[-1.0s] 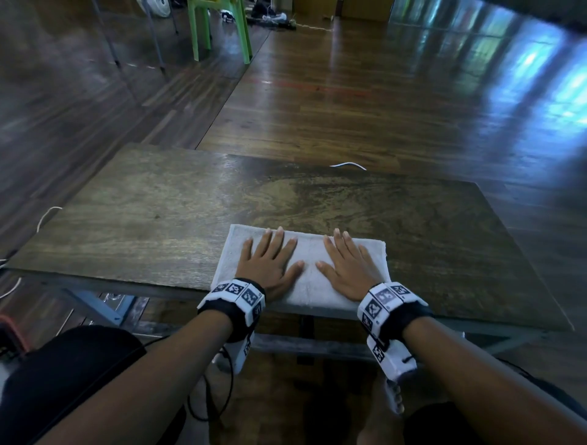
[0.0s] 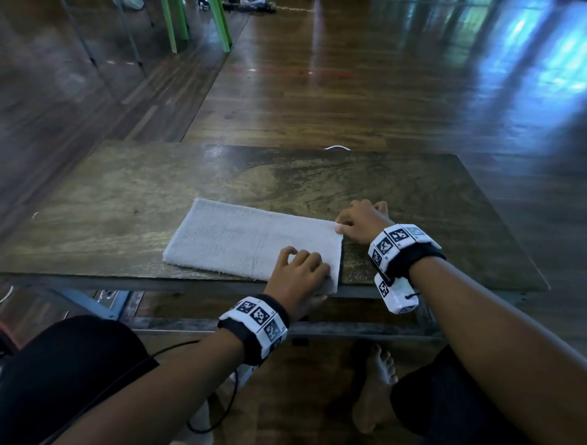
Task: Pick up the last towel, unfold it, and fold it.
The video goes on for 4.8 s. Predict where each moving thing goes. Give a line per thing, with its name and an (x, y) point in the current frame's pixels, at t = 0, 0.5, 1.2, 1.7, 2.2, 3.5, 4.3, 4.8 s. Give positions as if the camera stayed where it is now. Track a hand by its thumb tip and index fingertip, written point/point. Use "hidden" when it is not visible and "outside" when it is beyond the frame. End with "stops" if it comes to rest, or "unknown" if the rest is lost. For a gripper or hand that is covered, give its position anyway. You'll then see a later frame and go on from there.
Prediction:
white towel with checkered stripe: (257, 242) (298, 235) (288, 243) (274, 242) (272, 243) (284, 271) stops
left hand: (324, 307)/(323, 281) (344, 277)/(339, 264) (257, 244)/(255, 246) (229, 236)/(226, 245) (225, 235)/(223, 235) (249, 231)/(250, 232) (276, 252)/(263, 227) (234, 246)/(228, 235)
right hand: (337, 226)/(336, 224) (371, 208)/(370, 206) (316, 198)/(315, 192) (274, 196)/(276, 197) (271, 200)/(267, 197) (306, 230)/(306, 228) (296, 250)/(301, 226) (328, 234)/(329, 225)

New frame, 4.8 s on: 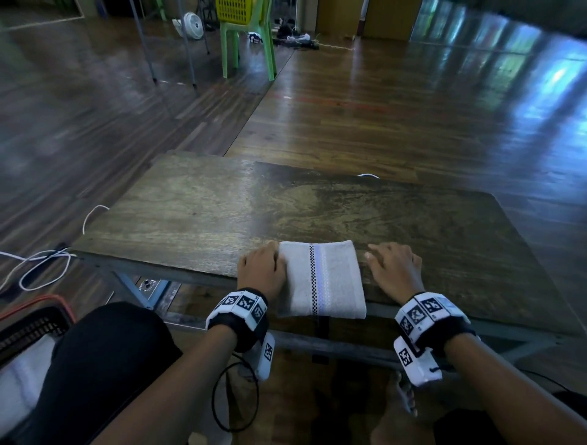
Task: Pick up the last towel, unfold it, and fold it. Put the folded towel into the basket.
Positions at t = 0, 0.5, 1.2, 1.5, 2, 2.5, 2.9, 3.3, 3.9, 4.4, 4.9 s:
white towel with checkered stripe: (322, 279) (323, 278) (328, 293) (318, 273) (168, 246) outside outside outside (16, 375) (26, 374) (22, 377)
left hand: (282, 253)/(276, 243) (292, 266)/(291, 270) (296, 274)/(298, 272) (275, 249)/(278, 245) (96, 224)/(99, 209) outside outside outside outside outside (0, 384)/outside
right hand: (368, 253)/(368, 245) (346, 266)/(358, 285) (364, 285)/(358, 284) (365, 255)/(354, 256) (224, 202)/(214, 202) outside outside outside/(6, 375) (33, 348)/(32, 354) (48, 344)/(52, 339) (28, 368)/(31, 342)

